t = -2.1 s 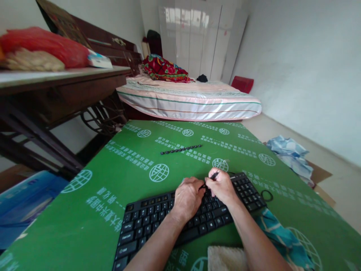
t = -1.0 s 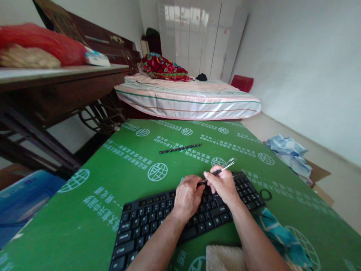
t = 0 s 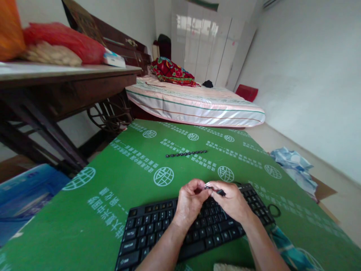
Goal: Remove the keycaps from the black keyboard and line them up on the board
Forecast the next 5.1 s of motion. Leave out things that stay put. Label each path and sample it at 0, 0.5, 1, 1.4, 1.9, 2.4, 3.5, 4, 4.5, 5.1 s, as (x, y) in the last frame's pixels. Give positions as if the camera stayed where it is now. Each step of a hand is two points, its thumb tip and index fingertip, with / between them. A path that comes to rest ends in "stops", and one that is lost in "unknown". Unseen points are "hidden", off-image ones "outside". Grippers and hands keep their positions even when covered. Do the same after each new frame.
black-handled wire keycap puller: (221, 192) (219, 188) (216, 150) (213, 149) (212, 149) (212, 148) (235, 152) (239, 190) (241, 190) (232, 193)
black keycap: (206, 187) (208, 187) (212, 153) stops
left hand: (212, 191)/(207, 191) (211, 191)/(207, 191) (206, 195)/(208, 193) (206, 196)/(209, 194) (206, 197)/(209, 195) (206, 197)/(208, 195) (206, 194)/(209, 193) (207, 195)/(209, 194) (208, 194)/(209, 192) (211, 198)/(217, 198)
right hand: (211, 192)/(204, 188) (210, 191)/(208, 194) (212, 156)/(210, 153) (209, 155)/(208, 152) (210, 154)/(208, 151) (210, 154)/(208, 151) (230, 148)/(223, 157) (227, 189)/(227, 190) (226, 188)/(228, 192) (219, 191)/(220, 194)

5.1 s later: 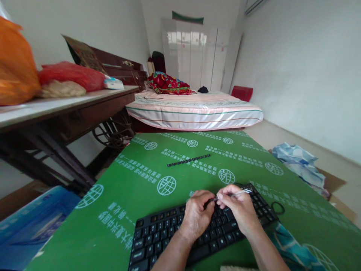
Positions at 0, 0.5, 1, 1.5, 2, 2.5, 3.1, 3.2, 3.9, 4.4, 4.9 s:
black-handled wire keycap puller: (231, 195) (230, 195) (238, 191) (234, 189) (223, 191) (228, 185) (233, 184) (232, 184) (228, 186) (231, 184) (228, 185)
left hand: (212, 202)/(219, 201) (213, 201)/(220, 207) (202, 193)/(205, 188) (201, 189)/(202, 185) (205, 191)/(207, 189) (206, 194)/(211, 193) (213, 200)/(217, 195) (213, 201)/(218, 196) stops
right hand: (219, 194)/(221, 197) (216, 196)/(220, 198) (226, 189)/(230, 196) (223, 188)/(228, 193) (216, 192)/(218, 194) (220, 185)/(224, 190) (224, 184)/(227, 188) (223, 183)/(227, 187) (221, 185)/(224, 190) (222, 184)/(226, 188) (220, 187)/(222, 191)

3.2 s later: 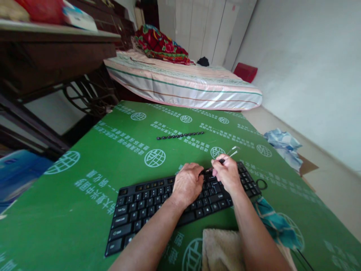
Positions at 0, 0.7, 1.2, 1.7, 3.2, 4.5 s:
black-handled wire keycap puller: (222, 161) (217, 163) (220, 161) (217, 162) (218, 162) (214, 164)
left hand: (200, 176)/(205, 172) (200, 176)/(205, 174) (200, 176)/(204, 172) (200, 177)/(204, 174) (187, 163)/(187, 162) (190, 165)/(190, 163)
right hand: (212, 160)/(216, 164) (210, 162)/(213, 167) (211, 161)/(214, 165) (208, 164)/(210, 168) (207, 164)/(213, 167) (205, 167)/(209, 170)

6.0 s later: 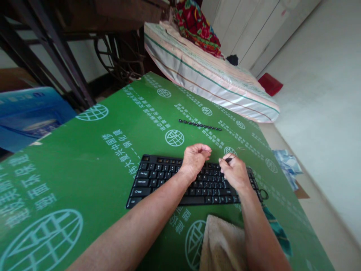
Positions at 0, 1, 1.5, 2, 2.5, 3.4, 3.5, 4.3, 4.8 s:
black-handled wire keycap puller: (228, 160) (236, 162) (237, 160) (243, 158) (245, 156) (235, 159) (230, 160) (225, 157) (229, 142)
black keycap: hidden hidden hidden (218, 163) (220, 162) (219, 157) (219, 157) (214, 157) (220, 144)
left hand: (211, 153)/(213, 152) (212, 159)/(217, 157) (219, 168)/(220, 170) (222, 166)/(224, 165) (223, 167)/(225, 167) (225, 161)/(223, 158) (224, 161)/(221, 159) (216, 163)/(217, 155) (214, 160)/(215, 150)
right hand: (220, 159)/(222, 164) (226, 159)/(230, 164) (228, 156)/(231, 162) (232, 154)/(235, 161) (235, 152)/(235, 158) (229, 157)/(224, 153) (225, 159)/(218, 156) (220, 159)/(215, 161) (222, 144)/(219, 145)

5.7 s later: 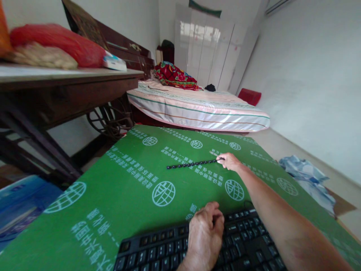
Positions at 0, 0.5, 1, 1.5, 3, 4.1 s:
black-handled wire keycap puller: (221, 159) (221, 158) (221, 158) (221, 158) (257, 212) (236, 222)
left hand: (218, 218)/(222, 208) (218, 219)/(222, 208) (218, 219)/(222, 209) (218, 219)/(222, 209) (217, 223)/(219, 209) (218, 233)/(221, 217)
right hand: (217, 162)/(216, 161) (218, 162)/(216, 160) (218, 162)/(216, 161) (218, 162)/(216, 160) (243, 214)/(245, 214) (229, 223)/(230, 231)

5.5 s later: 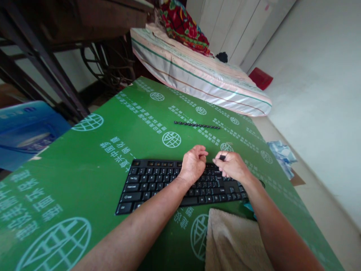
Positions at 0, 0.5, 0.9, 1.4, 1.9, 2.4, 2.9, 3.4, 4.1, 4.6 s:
black-handled wire keycap puller: (222, 157) (225, 156) (227, 159) (232, 159) (234, 158) (239, 157) (228, 159) (224, 149) (226, 132) (224, 127)
black keycap: hidden hidden hidden hidden (220, 163) (221, 161) (218, 154) (213, 147) (218, 136) (221, 128)
left hand: (203, 157)/(207, 151) (203, 158)/(208, 151) (209, 163)/(213, 157) (217, 171)/(219, 167) (216, 165)/(220, 166) (221, 165)/(226, 163) (222, 158)/(219, 155) (216, 151)/(210, 148) (215, 150)/(212, 148) (215, 151)/(214, 153)
right hand: (214, 161)/(217, 164) (218, 161)/(219, 163) (220, 161)/(221, 164) (223, 160)/(225, 164) (224, 157)/(227, 162) (230, 154)/(228, 160) (223, 158)/(217, 154) (217, 153)/(211, 152) (218, 139)/(218, 138) (219, 131)/(219, 129)

